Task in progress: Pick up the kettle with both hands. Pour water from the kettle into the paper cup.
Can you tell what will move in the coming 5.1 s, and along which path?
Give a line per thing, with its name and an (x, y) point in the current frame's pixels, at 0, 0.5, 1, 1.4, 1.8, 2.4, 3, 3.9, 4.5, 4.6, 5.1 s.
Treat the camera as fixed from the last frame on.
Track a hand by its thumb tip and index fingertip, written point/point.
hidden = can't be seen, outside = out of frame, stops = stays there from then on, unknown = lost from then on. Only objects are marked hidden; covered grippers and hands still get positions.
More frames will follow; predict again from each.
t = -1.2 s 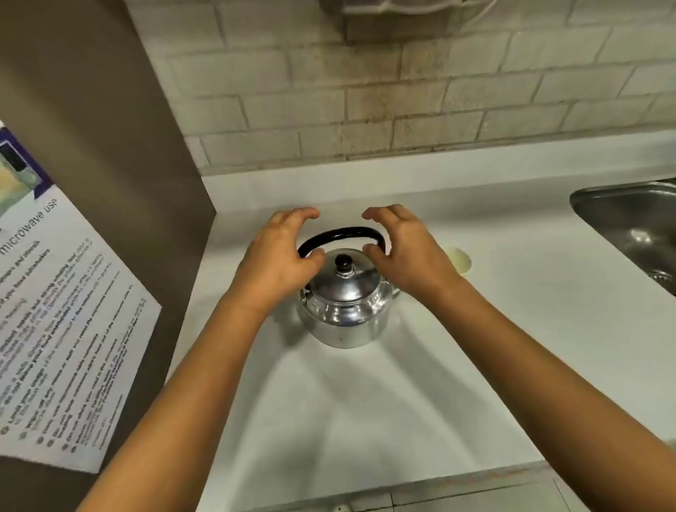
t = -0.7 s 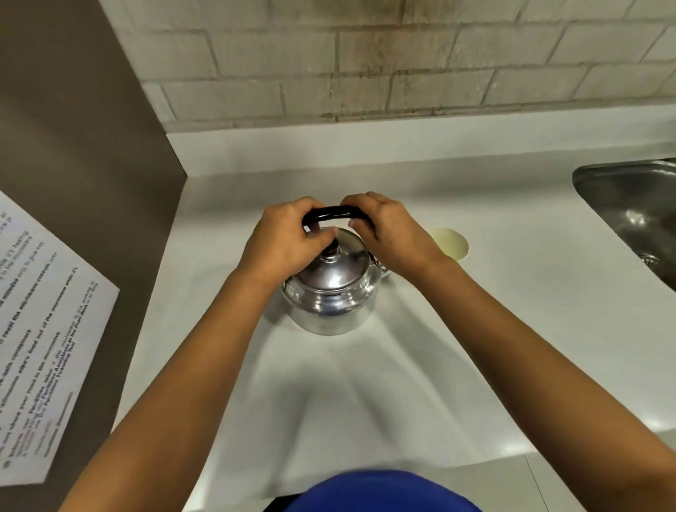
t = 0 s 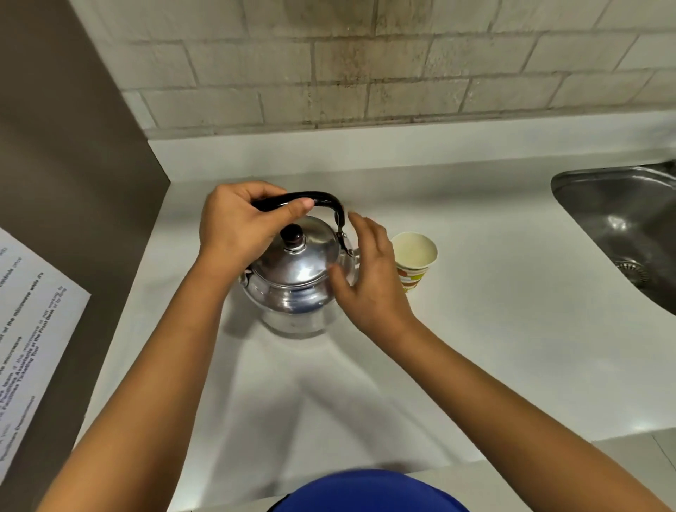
silver kettle with black handle: (295, 270) (312, 262) (322, 247) (326, 241) (327, 238) stops
left hand: (314, 196)/(298, 198) (356, 185)/(335, 182) (387, 176)/(363, 172) (403, 177)/(376, 170) (417, 180)/(386, 169) (420, 179)/(391, 165) (420, 179)/(392, 163) (421, 178)/(394, 160) (424, 178)/(395, 160) stops
right hand: (332, 260)/(348, 213) (318, 299)/(358, 248) (319, 286)/(362, 243) (319, 281)/(360, 237) (318, 277)/(360, 237) (316, 276)/(357, 236) (314, 274)/(356, 236) stops

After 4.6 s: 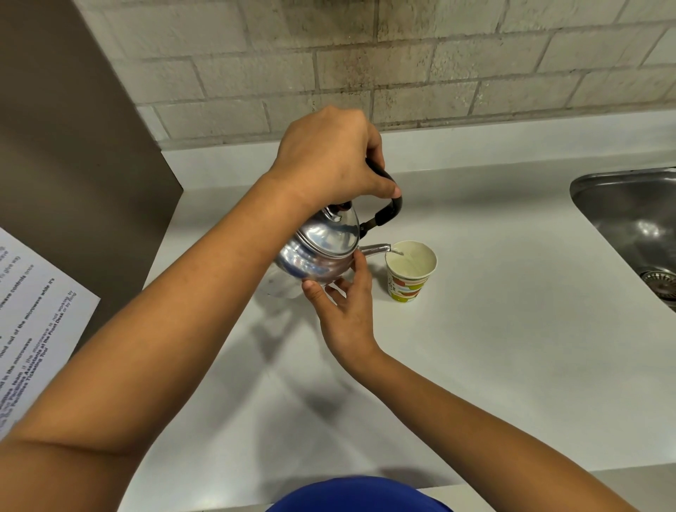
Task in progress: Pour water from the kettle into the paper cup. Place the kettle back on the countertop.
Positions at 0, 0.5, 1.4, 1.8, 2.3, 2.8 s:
silver kettle with black handle: (316, 244) (317, 244) (301, 259) (296, 266) (282, 283) (278, 298)
left hand: (410, 188)/(383, 171) (414, 188)/(384, 168) (355, 177)/(331, 174) (330, 176)/(310, 170) (301, 205)/(288, 197) (292, 227)/(281, 221)
right hand: (302, 283)/(347, 243) (302, 281)/(347, 242) (317, 285)/(356, 245) (327, 180)/(322, 151) (302, 210)/(287, 190) (296, 231)/(281, 215)

